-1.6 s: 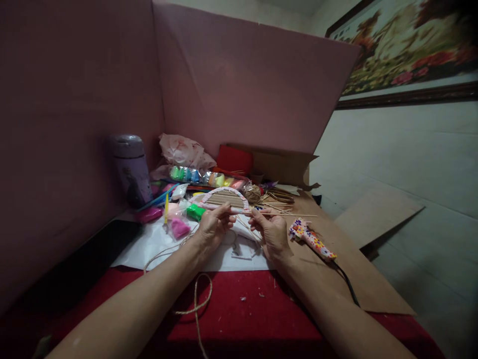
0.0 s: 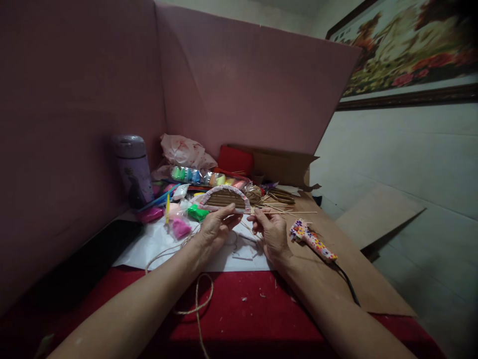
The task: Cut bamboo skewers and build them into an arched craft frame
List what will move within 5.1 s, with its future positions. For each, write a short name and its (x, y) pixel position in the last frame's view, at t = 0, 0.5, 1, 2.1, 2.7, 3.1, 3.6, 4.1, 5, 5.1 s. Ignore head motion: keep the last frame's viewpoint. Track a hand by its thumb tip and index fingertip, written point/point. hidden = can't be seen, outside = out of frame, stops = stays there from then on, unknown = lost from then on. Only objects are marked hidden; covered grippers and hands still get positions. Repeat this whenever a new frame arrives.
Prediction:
left hand: (235, 206)/(234, 205) (236, 208)/(235, 208) (234, 206)/(232, 207) (237, 208)/(234, 207) (242, 213)/(234, 209) stops
right hand: (256, 208)/(258, 212) (256, 208)/(256, 212) (250, 213)/(247, 212) (259, 206)/(259, 213) (256, 208)/(257, 215) stops

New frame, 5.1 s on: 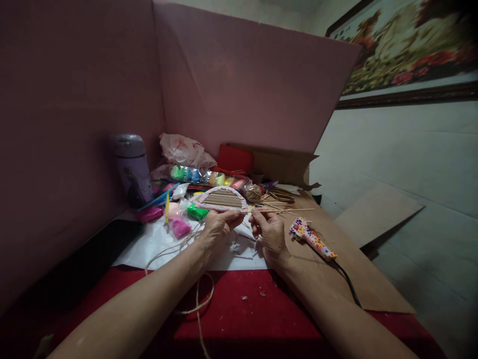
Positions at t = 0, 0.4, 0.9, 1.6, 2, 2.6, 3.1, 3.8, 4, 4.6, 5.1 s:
semicircular cardboard frame with pink trim: (222, 199) (222, 201) (222, 201) (228, 199) (239, 200) (245, 219) (240, 226) (239, 231) stops
long bamboo skewer: (270, 209) (270, 209) (271, 209) (270, 196) (284, 206) (267, 180) (229, 176) (221, 187) stops
left hand: (243, 211)/(238, 206) (239, 211)/(238, 209) (236, 209)/(235, 210) (235, 200)/(248, 208) (247, 203)/(259, 211) (243, 209)/(243, 207) (240, 207)/(241, 197) (235, 197)/(234, 199) stops
right hand: (254, 208)/(254, 212) (253, 209)/(254, 213) (253, 208)/(253, 213) (242, 215)/(239, 216) (247, 211)/(244, 212) (253, 214)/(254, 215) (245, 217)/(243, 216) (241, 221)/(238, 222) stops

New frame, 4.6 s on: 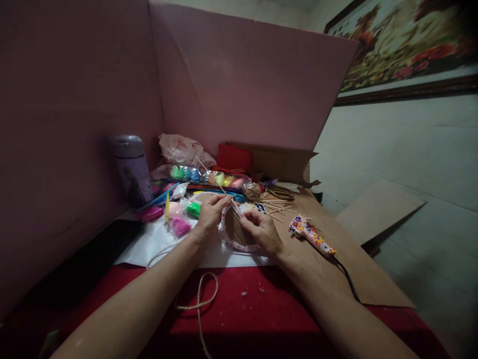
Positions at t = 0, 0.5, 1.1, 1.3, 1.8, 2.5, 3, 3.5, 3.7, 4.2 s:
semicircular cardboard frame with pink trim: (238, 229) (238, 231) (238, 232) (238, 232) (238, 232) (242, 239) (243, 239) (247, 235) stops
long bamboo skewer: (221, 187) (221, 189) (221, 189) (221, 189) (222, 189) (224, 193) (226, 193) (236, 190) (237, 188) (239, 187)
left hand: (234, 196)/(233, 199) (234, 198)/(231, 200) (235, 199)/(232, 202) (235, 199)/(232, 202) (236, 199)/(232, 202) (240, 205)/(236, 209) (240, 206)/(236, 210) (247, 211)/(244, 207) (250, 214)/(247, 212) (251, 216)/(248, 212)
right hand: (240, 219)/(237, 220) (240, 218)/(238, 221) (239, 218)/(237, 221) (239, 219)/(237, 221) (239, 219)/(237, 220) (241, 216)/(242, 221) (238, 219)/(241, 223) (245, 211)/(246, 218) (247, 209)/(247, 213) (250, 208)/(247, 210)

